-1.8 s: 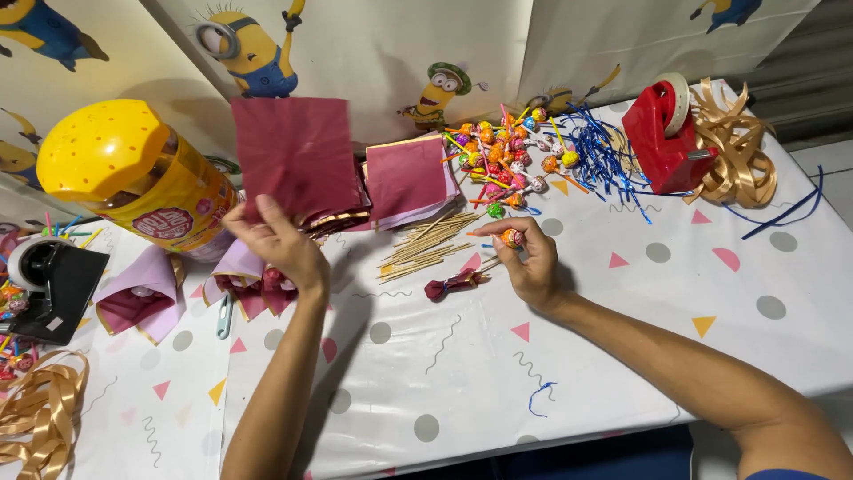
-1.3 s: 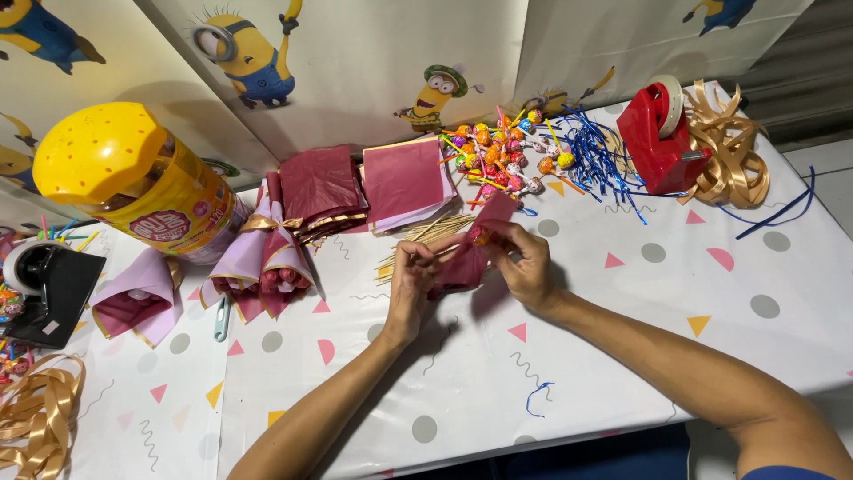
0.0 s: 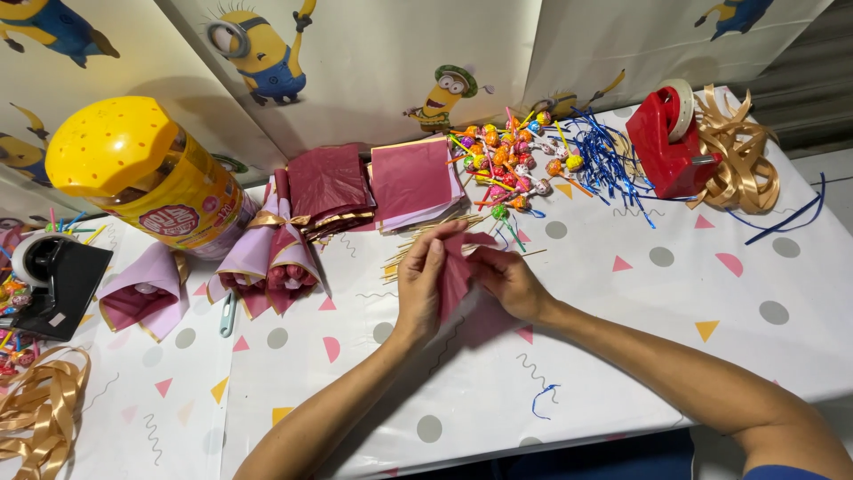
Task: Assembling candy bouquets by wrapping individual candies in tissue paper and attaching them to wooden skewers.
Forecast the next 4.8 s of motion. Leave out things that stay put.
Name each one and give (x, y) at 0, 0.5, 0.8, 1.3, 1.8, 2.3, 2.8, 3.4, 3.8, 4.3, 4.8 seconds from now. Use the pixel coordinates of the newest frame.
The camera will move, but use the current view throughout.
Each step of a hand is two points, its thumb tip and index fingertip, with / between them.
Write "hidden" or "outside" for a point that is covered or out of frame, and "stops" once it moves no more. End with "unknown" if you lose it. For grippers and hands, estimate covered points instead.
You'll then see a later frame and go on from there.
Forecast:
maroon tissue paper sheet: (456, 273) (477, 290) (475, 286) (461, 291) (484, 264) (479, 277) (479, 265) (482, 267) (472, 278) (480, 282) (469, 286)
left hand: (438, 238)/(455, 220) (449, 262)/(472, 274) (490, 270)/(487, 273) (483, 268)/(475, 290) (454, 259)/(454, 224) (465, 262)/(457, 241) (474, 259)/(463, 243) (457, 251)/(482, 246) (490, 282)/(472, 259) (486, 266)/(456, 239) (488, 270)/(476, 245)
right hand: (468, 260)/(470, 278) (468, 282)/(477, 295) (465, 284)/(475, 298) (458, 278)/(448, 288) (473, 289)/(468, 293) (466, 293)/(467, 302) (473, 282)/(472, 285) (480, 278)/(470, 267) (467, 288)/(465, 285) (468, 283)/(476, 297) (464, 298)/(476, 297)

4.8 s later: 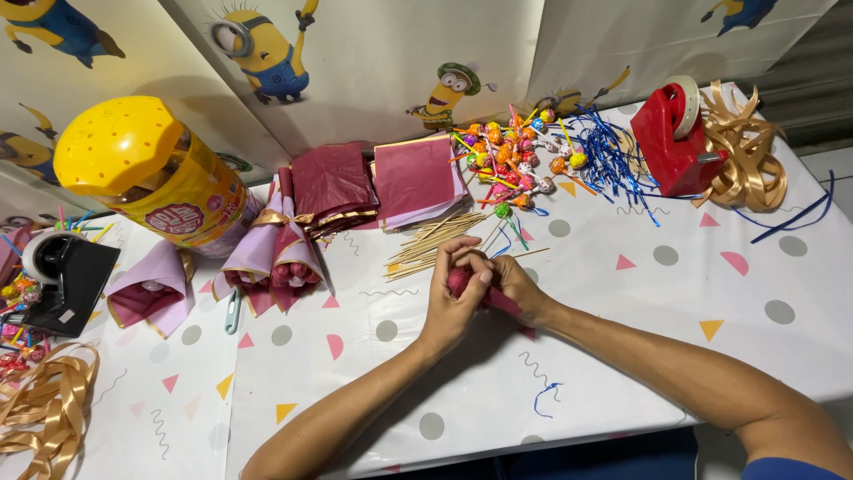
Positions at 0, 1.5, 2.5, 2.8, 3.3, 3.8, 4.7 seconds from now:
maroon tissue paper sheet: (471, 285) (474, 288) (476, 256) (471, 252) (470, 259) (466, 258) (471, 268)
left hand: (489, 270)/(478, 244) (477, 309)/(476, 291) (473, 274)/(467, 263) (473, 268)/(467, 268) (472, 284)/(464, 270) (464, 279)/(461, 275) (467, 287)/(466, 280)
right hand: (466, 297)/(478, 296) (465, 314)/(474, 280) (474, 258)/(482, 264) (477, 237)/(474, 275) (468, 266)/(485, 278) (465, 269)/(473, 268) (468, 279)/(474, 274)

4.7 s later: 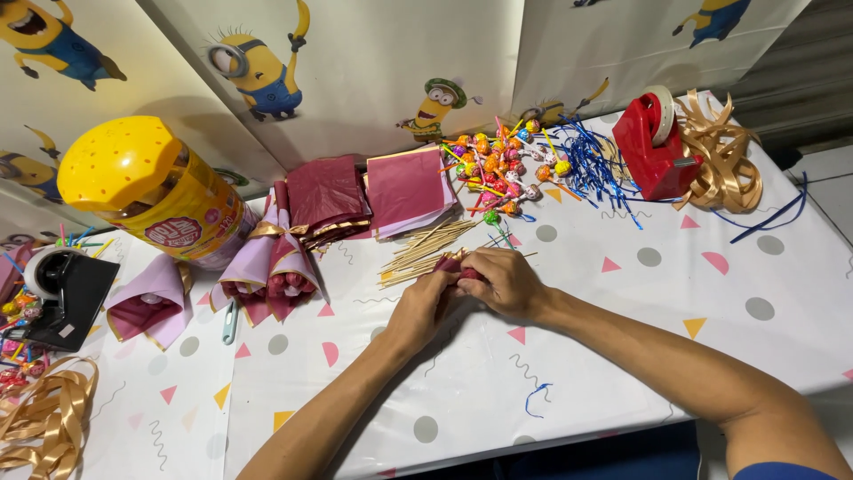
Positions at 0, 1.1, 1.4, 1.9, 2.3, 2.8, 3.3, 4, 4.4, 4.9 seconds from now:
maroon tissue paper sheet: (461, 271) (468, 295) (461, 290) (455, 286) (446, 280) (448, 285) (447, 277) (436, 264) (439, 262) (456, 266)
blue metallic twist tie: hidden hidden hidden hidden hidden hidden hidden hidden (549, 186) (507, 229)
left hand: (457, 290)/(457, 283) (464, 298)/(461, 293) (455, 293)/(457, 288) (448, 289)/(451, 287) (439, 282)/(445, 283) (444, 286)/(448, 286) (439, 283)/(445, 283) (430, 271)/(437, 268) (433, 266)/(442, 270) (452, 276)/(440, 251)
right hand: (457, 281)/(464, 277) (605, 177)/(609, 177) (612, 172)/(617, 170) (618, 170)/(609, 161) (626, 166)/(622, 148) (619, 171)/(611, 159) (629, 179)/(631, 176) (626, 177)/(616, 134) (551, 181)/(543, 180) (461, 272)/(459, 269)

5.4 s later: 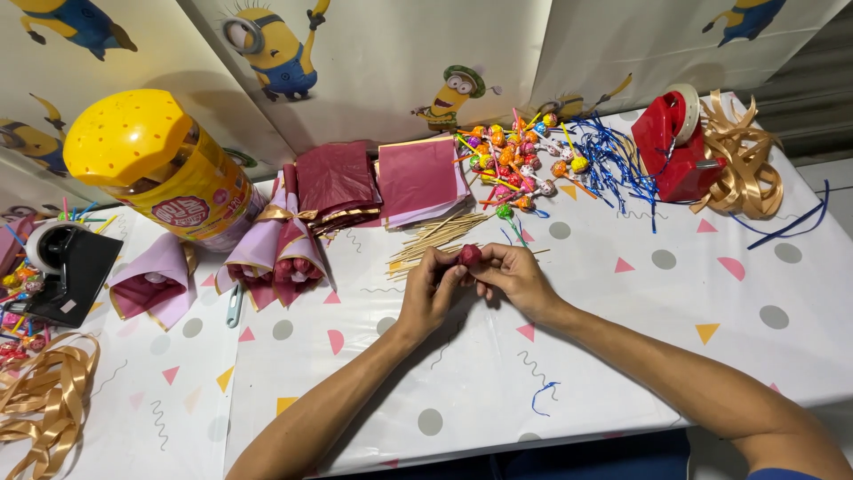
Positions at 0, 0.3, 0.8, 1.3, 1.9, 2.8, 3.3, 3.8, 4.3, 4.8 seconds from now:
maroon tissue paper sheet: (469, 257) (471, 252) (475, 249) (477, 251) (469, 251) (472, 262) (474, 250) (474, 259) (471, 275) (475, 259)
left hand: (462, 268)/(458, 266) (463, 269)/(463, 263) (461, 265)/(463, 264) (469, 265)/(465, 261) (466, 264)/(472, 246) (466, 271)/(480, 258) (471, 266)/(455, 249) (475, 271)/(478, 257) (473, 272)/(480, 260) (470, 267)/(469, 234)
right hand: (470, 268)/(464, 267) (481, 254)/(470, 266) (476, 260)/(480, 285) (478, 261)/(487, 282) (474, 259)/(481, 279) (478, 266)/(483, 282) (480, 259)/(488, 275) (478, 270)/(493, 282) (480, 268)/(484, 285) (485, 258)/(495, 275)

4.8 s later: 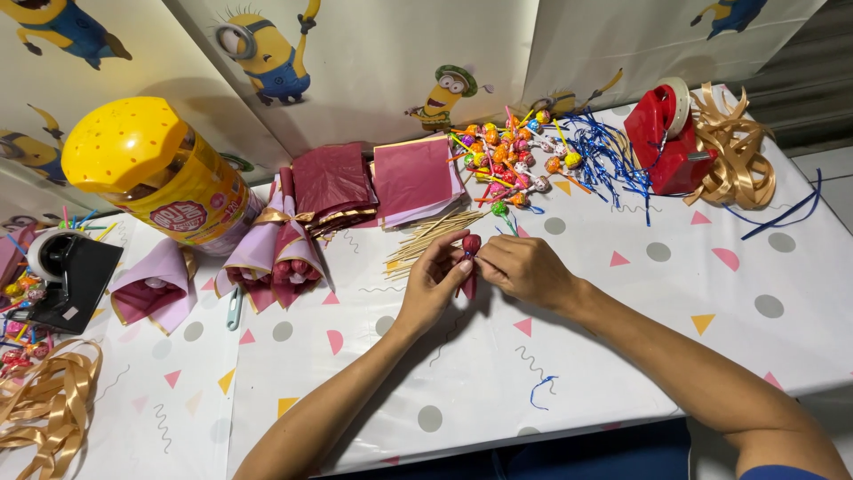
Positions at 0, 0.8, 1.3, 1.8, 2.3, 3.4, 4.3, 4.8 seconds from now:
left hand: (466, 264)/(464, 230) (469, 264)/(463, 230) (478, 269)/(460, 235) (457, 256)/(456, 227) (469, 260)/(451, 235) (479, 275)/(457, 252) (471, 264)/(463, 251) (469, 259)/(457, 244)
right hand: (481, 254)/(491, 270) (476, 257)/(475, 254) (473, 261)/(474, 265) (474, 248)/(471, 256) (461, 271)/(463, 244) (473, 284)/(466, 255) (483, 251)/(476, 255) (480, 244)/(475, 251)

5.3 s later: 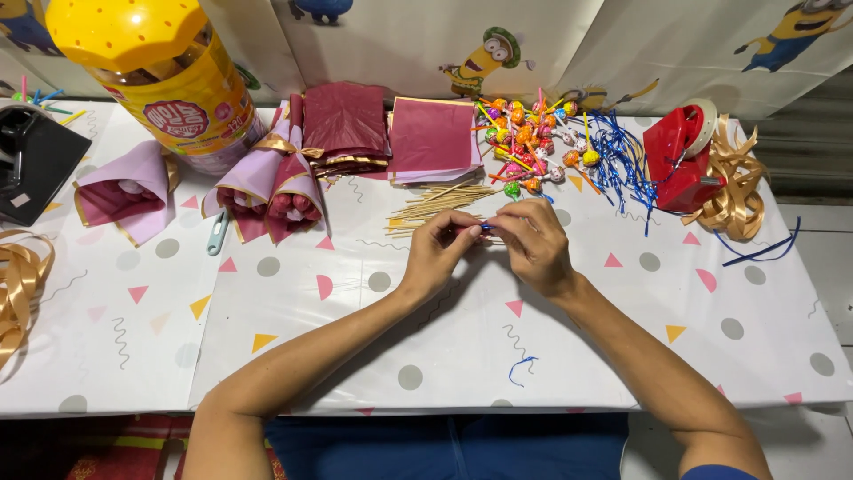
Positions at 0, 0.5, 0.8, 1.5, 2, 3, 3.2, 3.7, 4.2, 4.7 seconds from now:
left hand: (482, 230)/(482, 225) (482, 231)/(477, 215) (483, 229)/(479, 217) (477, 232)/(471, 221) (476, 233)/(476, 224) (475, 233)/(475, 221) (480, 241)/(482, 230) (485, 247)/(484, 227) (484, 261)/(487, 258) (474, 247)/(478, 247)
right hand: (495, 220)/(491, 220) (487, 229)/(486, 216) (493, 221)/(491, 217) (491, 225)/(503, 194) (483, 232)/(482, 228) (490, 228)/(495, 227) (490, 227)/(493, 228) (486, 239)/(487, 237) (486, 257)/(485, 243) (479, 252)/(481, 250)

